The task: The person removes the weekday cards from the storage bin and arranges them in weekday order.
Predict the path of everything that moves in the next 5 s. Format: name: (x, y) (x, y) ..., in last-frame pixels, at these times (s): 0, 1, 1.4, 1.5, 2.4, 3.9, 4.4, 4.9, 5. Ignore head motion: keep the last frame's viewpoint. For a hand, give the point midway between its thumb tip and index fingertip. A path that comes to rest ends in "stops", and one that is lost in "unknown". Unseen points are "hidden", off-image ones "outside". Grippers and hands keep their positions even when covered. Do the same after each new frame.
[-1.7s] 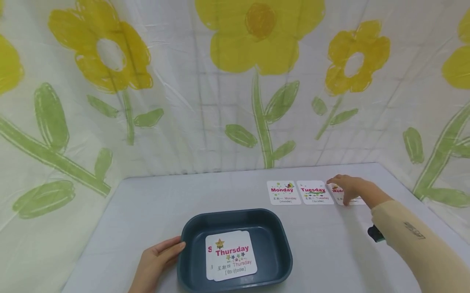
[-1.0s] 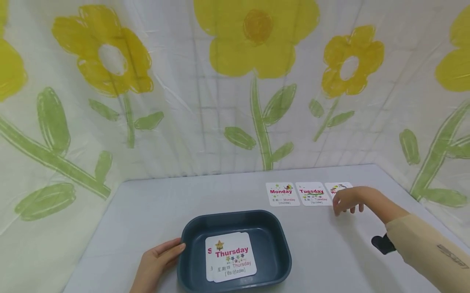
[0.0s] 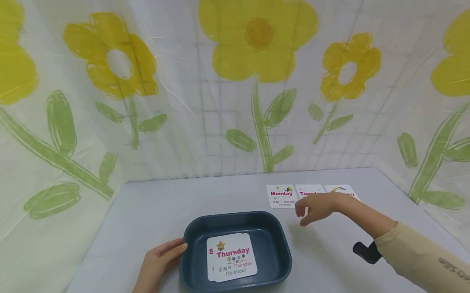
Thursday card: (235, 257) (235, 257) (235, 257) (235, 257) (234, 258) (240, 243) (260, 233) (279, 228) (284, 227)
right hand: (297, 225) (245, 237) (235, 250) (235, 251) (226, 264) (236, 248) (257, 239) (275, 235) (280, 234)

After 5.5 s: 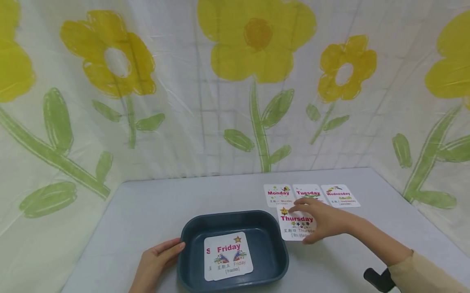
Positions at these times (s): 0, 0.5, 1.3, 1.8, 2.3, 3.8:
Thursday card: (298, 222) (295, 224) (290, 224) (291, 225) (285, 226) (285, 226)
right hand: (293, 229) (290, 229) (286, 231) (286, 230) (289, 227) (243, 238)

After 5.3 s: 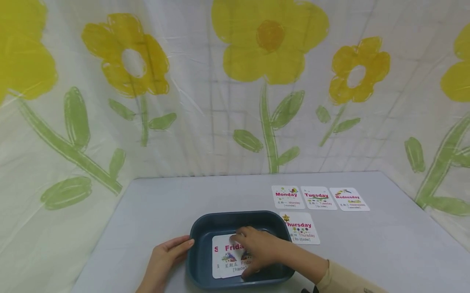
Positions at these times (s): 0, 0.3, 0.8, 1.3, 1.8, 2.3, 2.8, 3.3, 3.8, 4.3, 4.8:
Friday card: (238, 255) (238, 252) (238, 245) (253, 239) (280, 229) (311, 230) (325, 231) (332, 230) (332, 226) stops
right hand: (232, 258) (232, 255) (234, 249) (249, 246) (277, 236) (307, 237) (321, 239) (329, 237) (329, 233) (328, 231) (338, 236)

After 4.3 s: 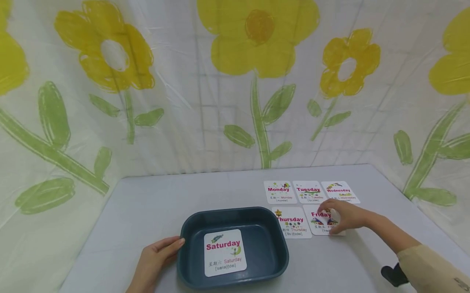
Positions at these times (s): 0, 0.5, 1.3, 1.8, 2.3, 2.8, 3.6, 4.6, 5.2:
Saturday card: (225, 252) (225, 252) (225, 252) (225, 252) (225, 252) (225, 252) (218, 254) (216, 253) (240, 240)
right hand: (320, 225) (330, 230) (306, 228) (282, 229) (256, 235) (231, 245) (216, 259) (218, 258) (241, 246)

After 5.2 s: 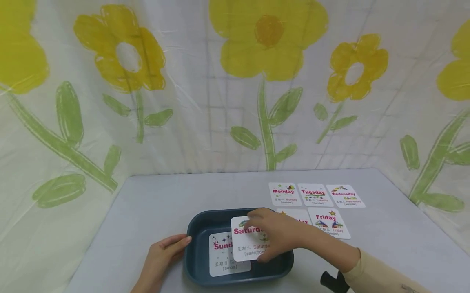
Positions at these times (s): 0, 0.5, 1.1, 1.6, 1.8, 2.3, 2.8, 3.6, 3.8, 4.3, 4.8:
Saturday card: (252, 238) (279, 233) (312, 232) (319, 237) (322, 237) (347, 230) (365, 227) (364, 223) (363, 223) (366, 227) (366, 227)
right hand: (247, 246) (273, 241) (305, 240) (311, 243) (314, 243) (338, 236) (359, 235) (357, 230) (358, 231) (359, 231) (359, 235)

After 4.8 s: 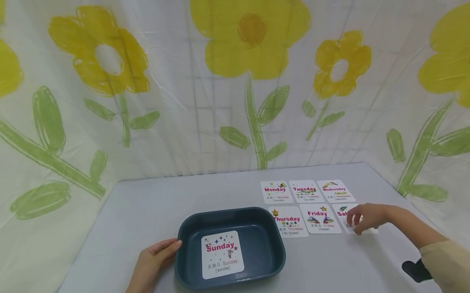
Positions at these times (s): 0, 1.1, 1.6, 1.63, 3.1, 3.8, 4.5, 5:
right hand: (350, 230) (297, 236) (265, 240) (263, 240) (213, 263) (210, 260) (209, 267) (208, 266)

